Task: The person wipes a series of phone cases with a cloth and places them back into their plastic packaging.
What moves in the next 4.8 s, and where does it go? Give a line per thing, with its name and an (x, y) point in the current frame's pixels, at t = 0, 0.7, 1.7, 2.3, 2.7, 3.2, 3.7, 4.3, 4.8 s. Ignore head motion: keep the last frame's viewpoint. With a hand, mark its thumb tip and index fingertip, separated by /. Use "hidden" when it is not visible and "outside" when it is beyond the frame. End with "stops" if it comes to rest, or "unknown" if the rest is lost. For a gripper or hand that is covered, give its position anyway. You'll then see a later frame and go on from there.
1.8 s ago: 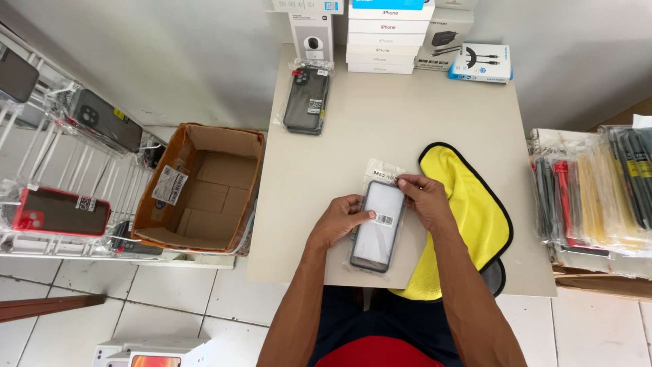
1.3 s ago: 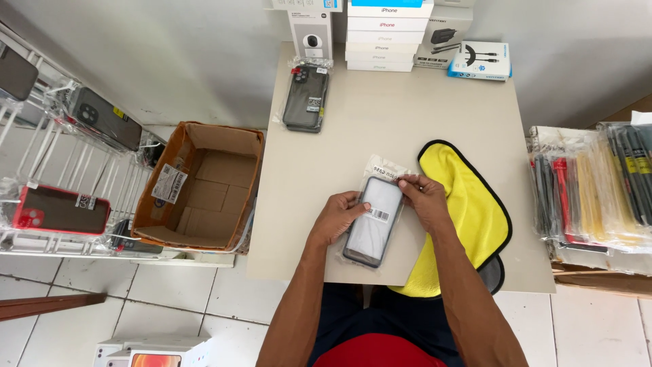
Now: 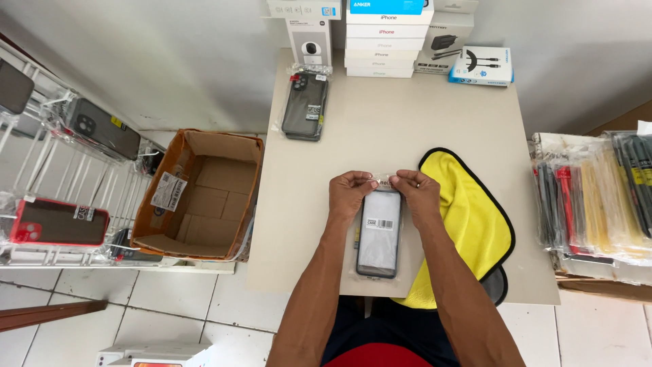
blue-edged translucent phone case in plastic sleeve: (379, 230) (382, 221) (374, 208) (368, 173) (380, 157) (375, 159) stops
left hand: (381, 185)/(373, 176) (377, 175)/(369, 171) (365, 178)/(362, 169) (358, 179)/(356, 168) (373, 189)/(368, 174) (361, 181)/(359, 173) (361, 177)/(354, 170) (372, 203)/(365, 170) (374, 195)/(373, 190)
right hand: (391, 177)/(397, 172) (401, 169)/(402, 170) (384, 184)/(385, 185) (390, 187)/(389, 180) (397, 181)/(399, 175) (400, 183)/(398, 173) (383, 202)/(387, 181) (389, 193)/(386, 186) (391, 194)/(387, 190)

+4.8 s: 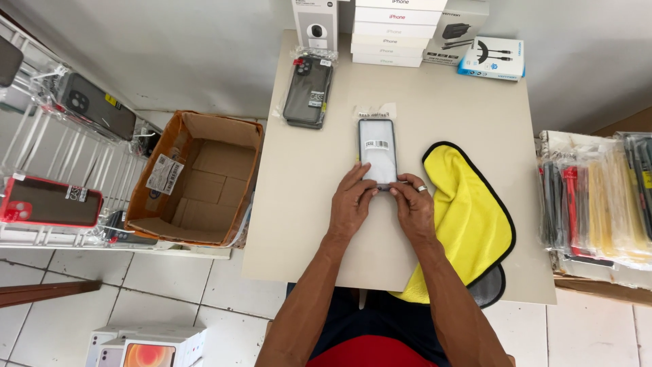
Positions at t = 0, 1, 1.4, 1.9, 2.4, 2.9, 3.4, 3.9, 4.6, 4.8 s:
left hand: (376, 188)/(377, 182) (373, 187)/(372, 185) (372, 190)/(373, 187) (371, 187)/(371, 186) (371, 188)/(372, 186) (364, 186)/(365, 176) (367, 202)/(369, 186) (369, 203)/(368, 188) (357, 197)/(360, 176) (354, 194)/(356, 178)
right hand: (394, 188)/(391, 183) (388, 191)/(391, 188) (389, 186)/(390, 189) (401, 190)/(405, 181) (373, 206)/(374, 187) (371, 205)/(375, 190) (371, 206)/(374, 187) (371, 204)/(373, 187) (382, 200)/(388, 180) (392, 195)/(400, 175)

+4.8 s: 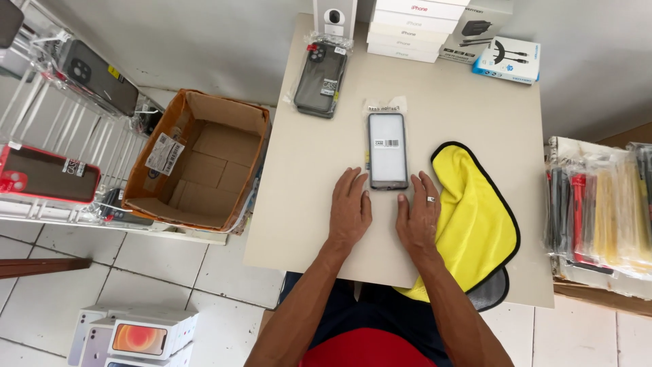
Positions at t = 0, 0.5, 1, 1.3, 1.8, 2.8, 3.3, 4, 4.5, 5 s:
blue-edged translucent phone case in plastic sleeve: (387, 149) (389, 148) (398, 155) (387, 170) (399, 189) (386, 210) (404, 182) (398, 173) stops
left hand: (364, 192)/(367, 175) (382, 195)/(374, 180) (380, 194)/(378, 186) (382, 171)/(386, 185) (398, 197)/(398, 197) (370, 176)/(378, 175) (383, 216)/(378, 182) (383, 210)/(371, 183) (379, 209)/(367, 180) (385, 208)/(372, 181)
right hand: (402, 195)/(413, 176) (400, 190)/(414, 173) (401, 193)/(421, 178) (390, 214)/(395, 205) (411, 213)/(430, 193) (401, 211)/(402, 203) (423, 179)/(421, 180) (390, 211)/(392, 214) (390, 210)/(390, 215) (396, 209)/(396, 214)

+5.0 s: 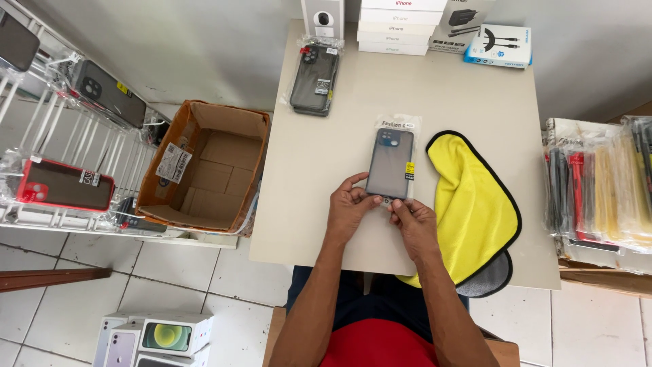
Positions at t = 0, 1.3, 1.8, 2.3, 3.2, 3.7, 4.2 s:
blue-edged translucent phone case in plastic sleeve: (391, 161) (391, 158) (387, 158) (387, 163) (381, 164) (376, 169) (375, 155)
yellow microfiber cloth with black trim: (473, 211) (473, 211) (473, 211) (473, 211) (473, 211) (467, 207) (435, 216)
left hand: (382, 199)/(368, 174) (369, 190)/(370, 199) (368, 189)/(363, 196) (373, 197)/(366, 196) (385, 206)/(380, 187) (391, 216)/(385, 194) (404, 233)/(387, 197)
right hand: (393, 200)/(393, 204) (388, 212)/(386, 220) (412, 203)/(403, 197) (392, 199)/(405, 184) (389, 191)/(401, 178) (421, 152)/(429, 134) (371, 180)/(369, 168)

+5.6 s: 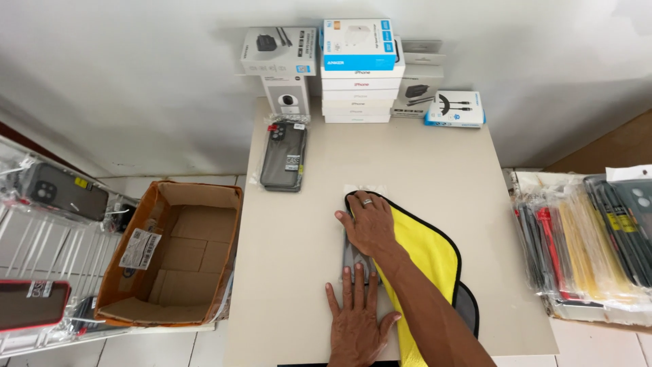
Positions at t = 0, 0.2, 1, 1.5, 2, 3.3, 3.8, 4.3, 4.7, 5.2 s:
yellow microfiber cloth with black trim: (418, 267) (418, 267) (425, 252) (425, 294) (424, 288) (428, 272) (433, 286) (430, 262) (430, 275) (424, 279)
left hand: (400, 311)/(373, 272) (395, 312)/(374, 274) (404, 316)/(375, 275) (399, 319)/(388, 281) (407, 325)/(379, 281) (402, 319)/(371, 279) (391, 313)/(378, 283) (400, 312)/(373, 276) stops
right hand: (340, 212)/(349, 199) (337, 209)/(349, 198) (369, 200)/(377, 186) (362, 291)/(355, 267) (350, 254)/(356, 226) (370, 228)/(359, 222) (366, 295)/(371, 265) (355, 222)/(373, 200) (363, 262)/(370, 233) (346, 270)/(352, 235)

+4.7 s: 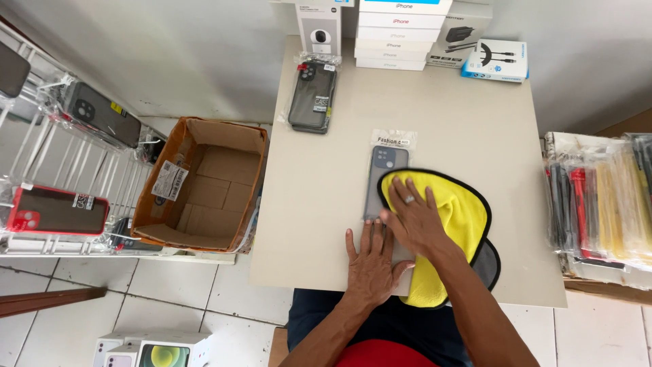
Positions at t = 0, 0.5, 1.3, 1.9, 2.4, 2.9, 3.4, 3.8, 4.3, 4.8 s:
yellow microfiber cloth with black trim: (447, 229) (440, 233) (445, 234) (444, 235) (450, 245) (451, 231) (454, 238) (446, 249) (435, 222) (433, 218)
right hand: (382, 210)/(390, 186) (364, 217)/(372, 186) (374, 214)/(387, 186) (376, 224)/(372, 192) (376, 249)/(387, 224) (376, 189)/(393, 171) (402, 202)/(394, 186) (376, 226)/(373, 200) (372, 163)/(388, 148) (405, 146)/(403, 139)

